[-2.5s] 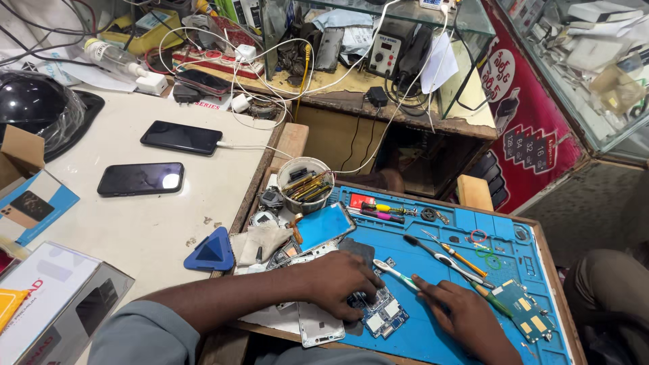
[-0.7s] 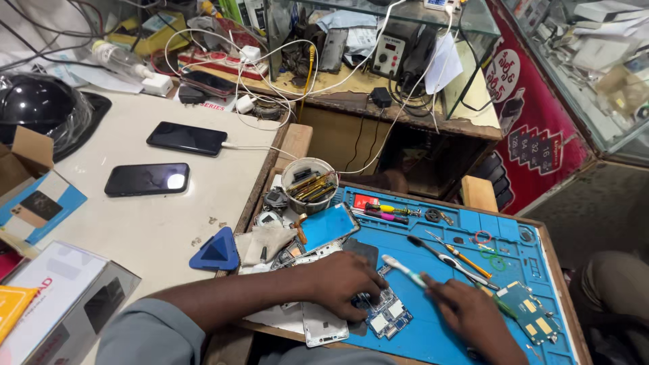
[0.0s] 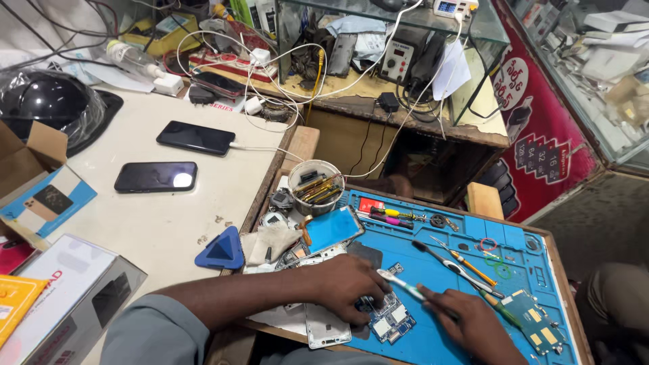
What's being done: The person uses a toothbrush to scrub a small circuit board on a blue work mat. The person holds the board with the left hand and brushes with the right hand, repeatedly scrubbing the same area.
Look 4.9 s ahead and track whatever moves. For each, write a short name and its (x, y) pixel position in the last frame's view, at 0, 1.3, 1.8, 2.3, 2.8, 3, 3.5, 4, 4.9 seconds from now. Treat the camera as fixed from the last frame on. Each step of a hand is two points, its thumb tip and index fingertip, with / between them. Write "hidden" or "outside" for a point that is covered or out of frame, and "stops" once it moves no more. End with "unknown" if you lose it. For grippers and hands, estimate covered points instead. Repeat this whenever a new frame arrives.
white and mint-green toothbrush: (414, 292) (419, 289) (412, 291) (414, 287) (422, 284) (419, 286) (412, 293) (417, 288) (434, 296)
left hand: (360, 320)/(370, 307) (361, 319)/(371, 306) (362, 319)/(371, 305) (361, 318)/(369, 303) (361, 320)/(372, 306) (364, 319)/(374, 306) (362, 319)/(372, 306) (364, 320)/(369, 306) (380, 319)/(386, 310)
right hand: (434, 311)/(421, 285) (433, 307)/(420, 285) (434, 314)/(419, 285) (438, 313)/(422, 280) (437, 306)/(422, 275) (435, 308)/(421, 281) (433, 313)/(418, 286) (436, 309)/(421, 282) (447, 314)/(439, 306)

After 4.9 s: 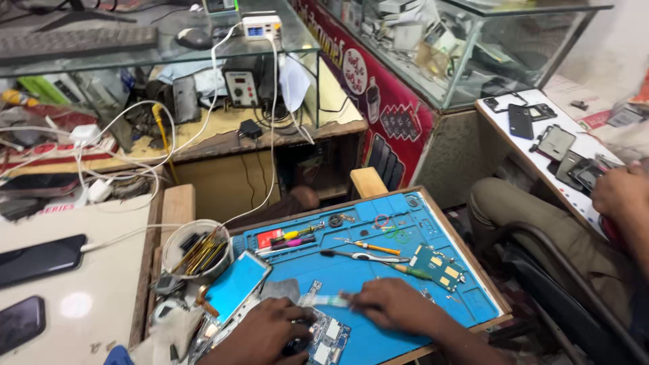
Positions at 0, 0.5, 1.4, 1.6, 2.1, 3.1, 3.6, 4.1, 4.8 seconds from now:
white and mint-green toothbrush: (343, 301) (341, 294) (338, 314) (335, 324) (343, 290) (340, 292) (342, 288) (339, 307) (344, 291)
left hand: (302, 356)/(305, 342) (294, 354)/(298, 350) (294, 349)/(297, 345) (294, 349)/(297, 344) (293, 350)/(289, 346) (294, 363)/(286, 353) stops
right hand: (358, 311)/(350, 307) (355, 308)/(342, 295) (352, 322)/(334, 311) (350, 330)/(339, 324) (360, 302)/(342, 285) (358, 304)/(346, 295) (357, 300)/(345, 289) (354, 313)/(335, 298) (357, 304)/(341, 287)

